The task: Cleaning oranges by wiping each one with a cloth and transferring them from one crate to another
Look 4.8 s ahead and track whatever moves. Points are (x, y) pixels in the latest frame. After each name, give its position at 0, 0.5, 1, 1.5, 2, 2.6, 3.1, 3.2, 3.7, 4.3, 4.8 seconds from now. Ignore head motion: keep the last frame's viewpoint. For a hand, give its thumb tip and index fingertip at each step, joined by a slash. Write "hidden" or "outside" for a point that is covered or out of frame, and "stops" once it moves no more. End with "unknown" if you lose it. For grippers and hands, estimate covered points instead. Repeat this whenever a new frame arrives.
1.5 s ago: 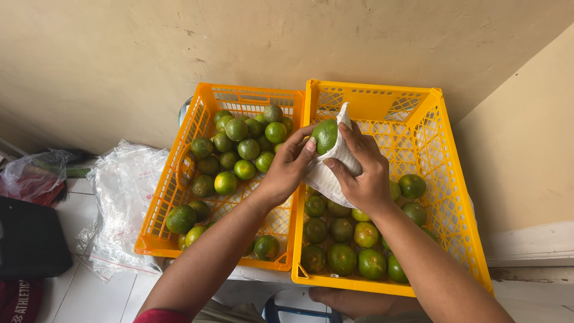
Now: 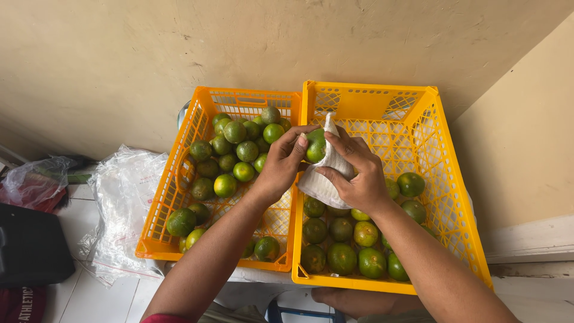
white cloth: (326, 172) (329, 179) (328, 157) (329, 166) stops
left hand: (303, 136)/(317, 127) (316, 152)/(323, 126) (315, 148)/(318, 120) (320, 154)/(325, 123) (322, 151)/(324, 126) (317, 149)/(322, 126) (316, 150)/(315, 129) (320, 154)/(322, 128) (304, 134)/(316, 120) (302, 135)/(315, 132) (298, 138)/(312, 137)
right hand: (319, 167)/(326, 130) (328, 166)/(337, 126) (329, 159)/(337, 124) (331, 159)/(334, 128) (327, 161)/(335, 127) (325, 161)/(338, 125) (321, 165)/(331, 129) (322, 167)/(334, 130) (323, 162)/(332, 130) (314, 167)/(324, 133) (331, 154)/(327, 132)

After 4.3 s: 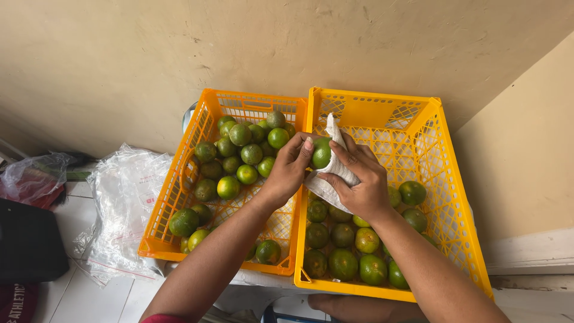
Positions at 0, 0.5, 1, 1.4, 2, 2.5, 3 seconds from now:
green orange: (321, 153) (322, 147) (324, 148) (325, 149) (324, 148) (327, 150) (309, 129)
left hand: (308, 140)/(321, 137) (303, 142)/(316, 142) (309, 140)/(323, 131) (323, 155)/(327, 129) (326, 163)/(325, 126) (327, 162)/(331, 128) (303, 138)/(300, 111)
right hand: (320, 172)/(331, 138) (337, 159)/(334, 137) (333, 163)/(337, 131) (332, 165)/(335, 135) (327, 169)/(337, 133) (326, 170)/(338, 131) (341, 154)/(344, 137)

